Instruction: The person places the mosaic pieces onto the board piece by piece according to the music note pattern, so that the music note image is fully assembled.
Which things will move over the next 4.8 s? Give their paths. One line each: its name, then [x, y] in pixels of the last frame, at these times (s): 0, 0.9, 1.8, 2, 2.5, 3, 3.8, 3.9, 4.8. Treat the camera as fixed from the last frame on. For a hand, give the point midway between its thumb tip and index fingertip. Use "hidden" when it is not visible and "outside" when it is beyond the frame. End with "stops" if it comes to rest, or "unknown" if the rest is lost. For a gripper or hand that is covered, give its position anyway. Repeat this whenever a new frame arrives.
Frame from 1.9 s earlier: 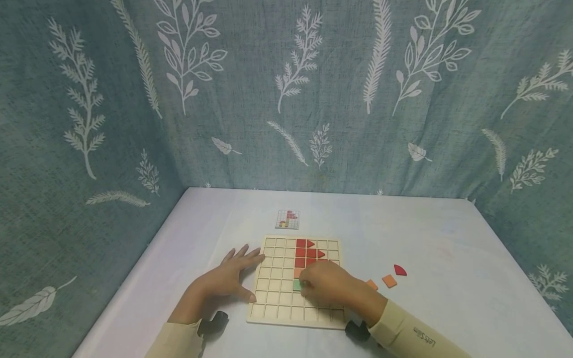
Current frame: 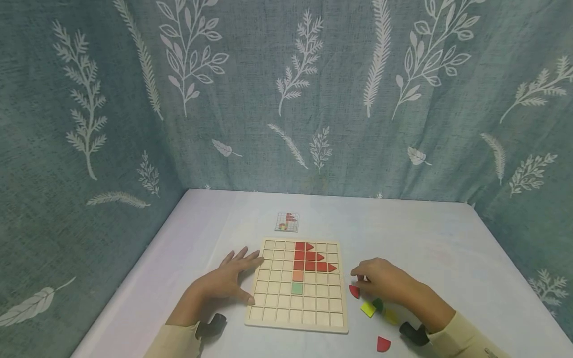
orange square tile: [388, 285] [388, 285] [365, 279] [355, 280] [331, 285] [313, 292] [297, 301] stops
right hand: [344, 282] [379, 285] [355, 282] [345, 281] [320, 287] [304, 295] [293, 302] stops

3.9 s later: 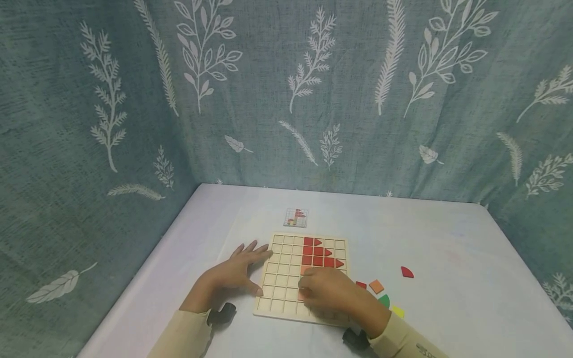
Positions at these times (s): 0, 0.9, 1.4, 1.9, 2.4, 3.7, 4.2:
red quarter-circle tile: [388, 340] [388, 340] [388, 340] [388, 340] [388, 340] [381, 330] [373, 328]
right hand: [299, 294] [301, 297] [301, 299] [314, 293] [362, 295] [371, 329] [363, 327]

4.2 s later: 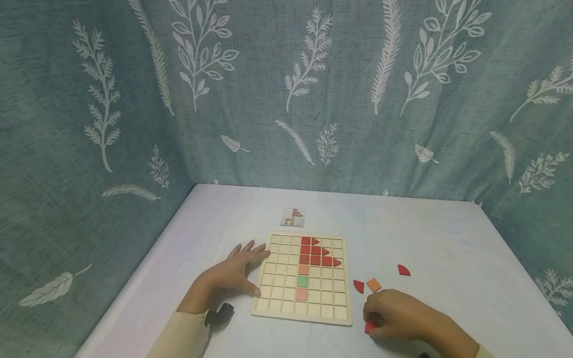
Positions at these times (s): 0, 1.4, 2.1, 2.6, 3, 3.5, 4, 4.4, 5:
red quarter-circle tile: [371, 326] [300, 309] stops
right hand: [361, 325] [299, 306] [294, 307] [294, 309] [299, 305] [326, 291] [352, 282] [371, 276] [385, 274]

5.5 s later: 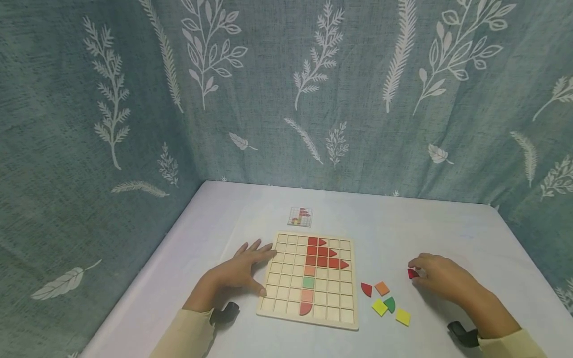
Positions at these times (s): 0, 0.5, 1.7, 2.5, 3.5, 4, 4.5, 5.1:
red quarter-circle tile: [413, 273] [407, 271] [337, 272] [305, 278] [295, 279] stops
right hand: [402, 278] [395, 277] [325, 278] [297, 281] [289, 283] [289, 284] [304, 274] [346, 280]

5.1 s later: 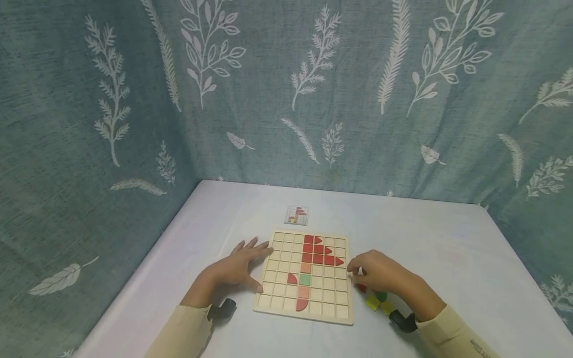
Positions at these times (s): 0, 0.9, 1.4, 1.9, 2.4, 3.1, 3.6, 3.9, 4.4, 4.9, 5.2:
red quarter-circle tile: [362, 287] [357, 280] [362, 278] [327, 269] [291, 273] [281, 277] stops
right hand: [341, 277] [349, 280] [352, 279] [316, 272] [284, 275] [272, 278] [272, 281] [273, 282] [273, 278] [296, 275] [313, 274]

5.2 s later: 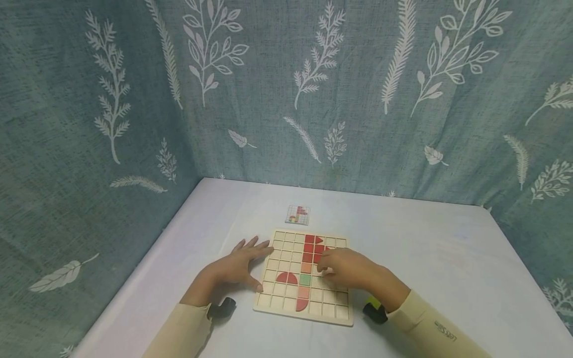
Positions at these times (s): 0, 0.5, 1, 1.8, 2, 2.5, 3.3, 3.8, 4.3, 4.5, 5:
yellow square tile: [373, 302] [373, 302] [373, 302] [368, 301] [361, 297] [329, 287] [298, 286] [292, 288] stops
right hand: [313, 274] [349, 274] [362, 291] [355, 302] [347, 297] [318, 289] [291, 291] [284, 291] [288, 294] [288, 295] [285, 290]

